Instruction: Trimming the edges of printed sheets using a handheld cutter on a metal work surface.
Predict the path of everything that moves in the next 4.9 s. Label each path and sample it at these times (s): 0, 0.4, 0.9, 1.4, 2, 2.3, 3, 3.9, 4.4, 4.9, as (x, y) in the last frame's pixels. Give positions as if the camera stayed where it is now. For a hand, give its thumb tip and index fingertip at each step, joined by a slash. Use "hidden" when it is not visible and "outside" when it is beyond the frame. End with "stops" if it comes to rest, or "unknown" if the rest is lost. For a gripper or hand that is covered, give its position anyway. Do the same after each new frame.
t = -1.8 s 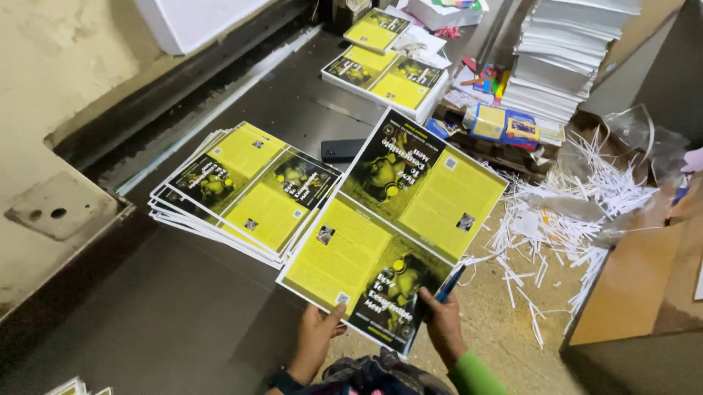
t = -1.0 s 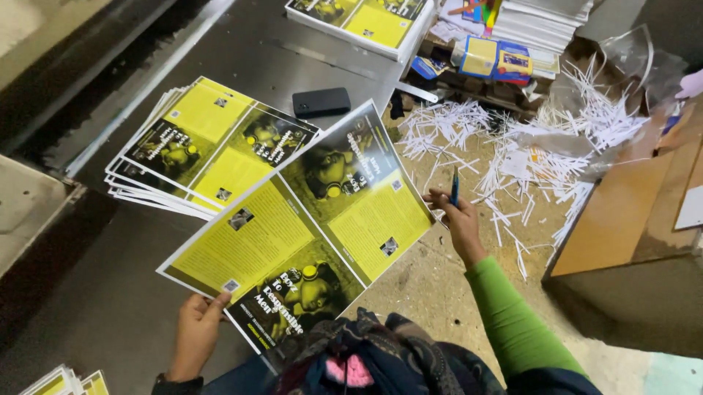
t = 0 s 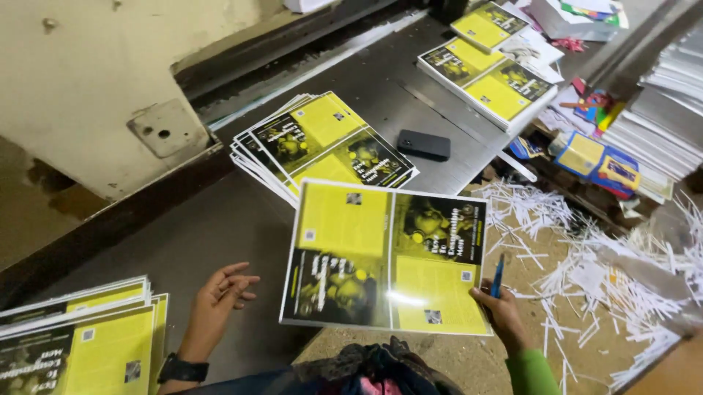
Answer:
yellow and black printed sheet: (390, 258) (376, 177) (332, 151) stops
yellow and black printed sheet: (71, 362) (71, 362) outside outside (128, 381) (89, 380) (116, 349) (171, 316) (162, 305) (164, 307)
blue handheld cutter: (497, 279) (446, 233) (382, 189) (388, 206) (296, 285) (314, 279) (377, 294) (270, 240) (262, 239) (263, 241)
left hand: (243, 281)/(248, 266) (164, 350)/(168, 337) (160, 382)/(107, 377) outside/(134, 382) outside/(256, 366) outside/(197, 382) (237, 375)/(233, 348) (263, 275)/(252, 240) stops
right hand: (471, 292)/(467, 286) (421, 240)/(425, 239) (361, 200)/(374, 199) (371, 215)/(377, 215) (286, 313)/(286, 304) (311, 280)/(305, 275) (368, 295)/(364, 289) (275, 254)/(270, 237) (264, 248)/(257, 236) (265, 251)/(259, 240)

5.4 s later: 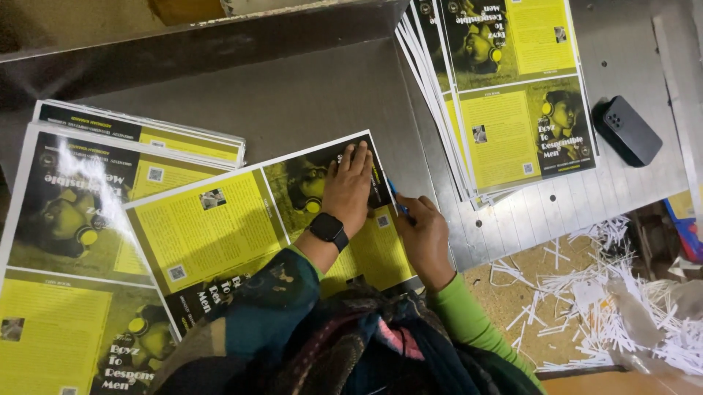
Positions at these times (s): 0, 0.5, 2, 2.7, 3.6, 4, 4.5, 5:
yellow and black printed sheet: (286, 239) (286, 238) (280, 240) (309, 266) (328, 262) (331, 266) (328, 260) (311, 247)
blue handheld cutter: (400, 204) (412, 236) (443, 288) (437, 176) (475, 259) (495, 224) (484, 219) (433, 212)
left hand: (358, 194)/(369, 154) (388, 224)/(371, 156) (346, 167)/(323, 130) (367, 183)/(360, 181) (385, 186)/(379, 185) (384, 189)/(379, 187) (385, 184)/(379, 181) (350, 175)/(364, 157)
right hand: (399, 217)/(397, 199) (410, 250)/(408, 235) (443, 303)/(445, 294) (410, 193)/(416, 187) (434, 281)/(454, 249) (465, 224)/(463, 227) (458, 224)/(456, 223) (427, 230)/(432, 209)

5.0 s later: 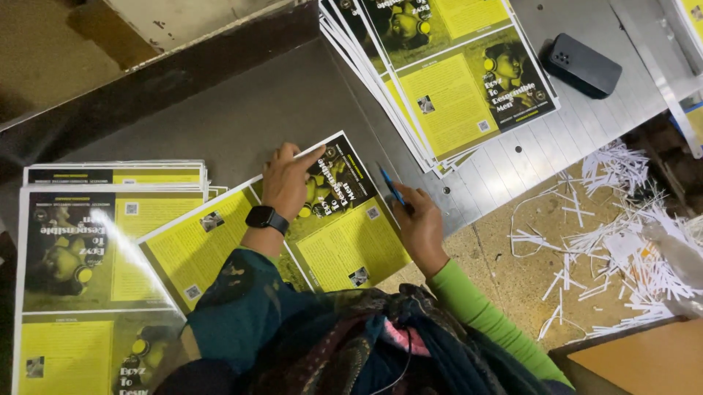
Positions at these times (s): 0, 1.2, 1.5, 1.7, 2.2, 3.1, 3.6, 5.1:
yellow and black printed sheet: (286, 246) (283, 250) (271, 229) (248, 212) (210, 254) (223, 244) stops
blue handheld cutter: (393, 189) (398, 221) (429, 216) (449, 209) (391, 201) (340, 191) (358, 208) (342, 190)
left hand: (308, 172)/(316, 152) (315, 176)/(304, 159) (285, 161)/(292, 130) (229, 146)/(267, 123) (331, 258)/(339, 229) (335, 249)/(334, 231) (337, 248)/(338, 225) (330, 235)/(336, 214)
right hand: (392, 207)/(392, 186) (396, 233)/(391, 220) (430, 233)/(432, 221) (446, 223)/(449, 215) (393, 218)/(397, 198) (347, 199)/(338, 189) (363, 222)/(356, 211) (349, 203)/(339, 188)

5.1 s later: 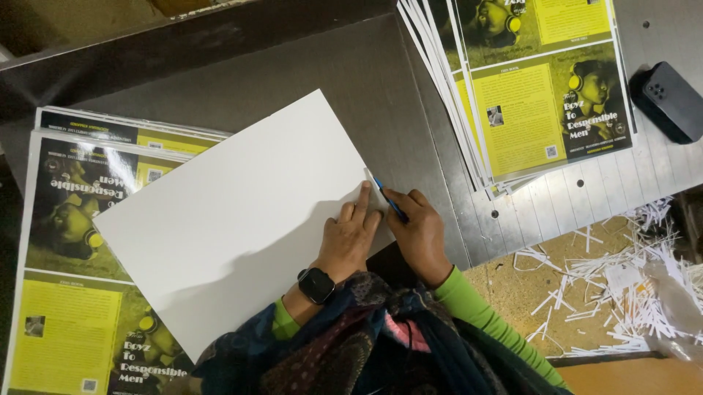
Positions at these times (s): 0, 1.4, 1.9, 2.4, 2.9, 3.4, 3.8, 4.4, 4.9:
yellow and black printed sheet: (248, 224) (250, 227) (257, 280) outside outside outside outside (371, 342) (376, 264)
blue handheld cutter: (387, 196) (437, 262) (443, 271) (438, 287) (386, 255) (474, 294) (537, 316) (527, 276) (552, 269)
left hand: (361, 238)/(373, 218) (346, 257)/(371, 226) (339, 321)/(368, 294) outside outside outside outside (351, 305)/(336, 249) (255, 286)/(254, 263)
right hand: (392, 211)/(383, 193) (440, 280)/(442, 256) (420, 268)/(417, 264) (430, 288)/(426, 284) (412, 262)/(401, 231) (502, 312)/(486, 288) (518, 313)/(515, 302) (481, 269)/(494, 287) (514, 251)/(517, 265)

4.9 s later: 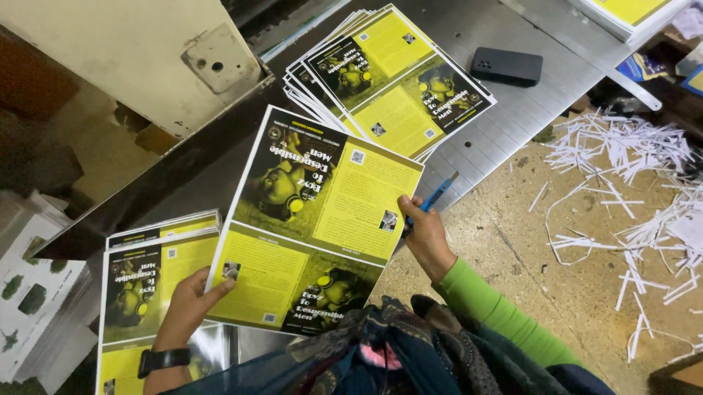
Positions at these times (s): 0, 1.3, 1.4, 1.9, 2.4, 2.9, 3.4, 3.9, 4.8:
yellow and black printed sheet: (308, 241) (263, 236) (231, 232) (272, 268) (267, 266) (264, 262) (263, 260) (265, 262) (266, 265)
blue handheld cutter: (434, 197) (423, 186) (418, 182) (372, 207) (367, 212) (325, 181) (321, 179) (321, 180) (343, 203)
left hand: (233, 284)/(235, 274) (153, 299)/(138, 285) (109, 312)/(105, 301) (246, 387)/(252, 353) (326, 223)/(312, 183) (315, 211)/(306, 174) (310, 206)/(306, 177) (313, 212)/(306, 175) (327, 224)/(310, 178)
right hand: (402, 197)/(408, 205) (397, 196)/(395, 198) (398, 184)/(385, 188) (351, 235)/(351, 217) (356, 231)/(363, 211) (327, 189)/(321, 177) (324, 187)/(316, 176) (325, 189)/(319, 180) (349, 213)/(341, 205)

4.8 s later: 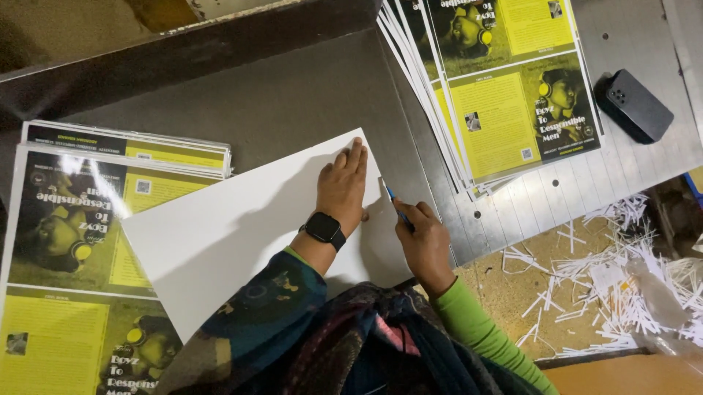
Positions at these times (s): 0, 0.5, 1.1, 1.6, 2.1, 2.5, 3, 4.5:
yellow and black printed sheet: (271, 244) (273, 240) (273, 241) (271, 241) (290, 264) (295, 281) (298, 286) (354, 342)
blue handheld cutter: (397, 204) (408, 231) (419, 265) (445, 309) (435, 279) (414, 230) (433, 233) (544, 263)
left hand: (361, 216)/(363, 151) (364, 220)/(363, 152) (363, 219)/(362, 153) (358, 207)/(358, 149) (332, 178)/(323, 170) (342, 202)/(336, 193) (332, 200)/(324, 189) (432, 261)/(420, 250)
right hand: (400, 221)/(394, 206) (413, 249)/(406, 236) (426, 285)/(419, 272) (449, 332)/(446, 306) (412, 286)/(421, 275) (393, 245)/(400, 243) (407, 247)/(414, 240) (500, 257)/(496, 252)

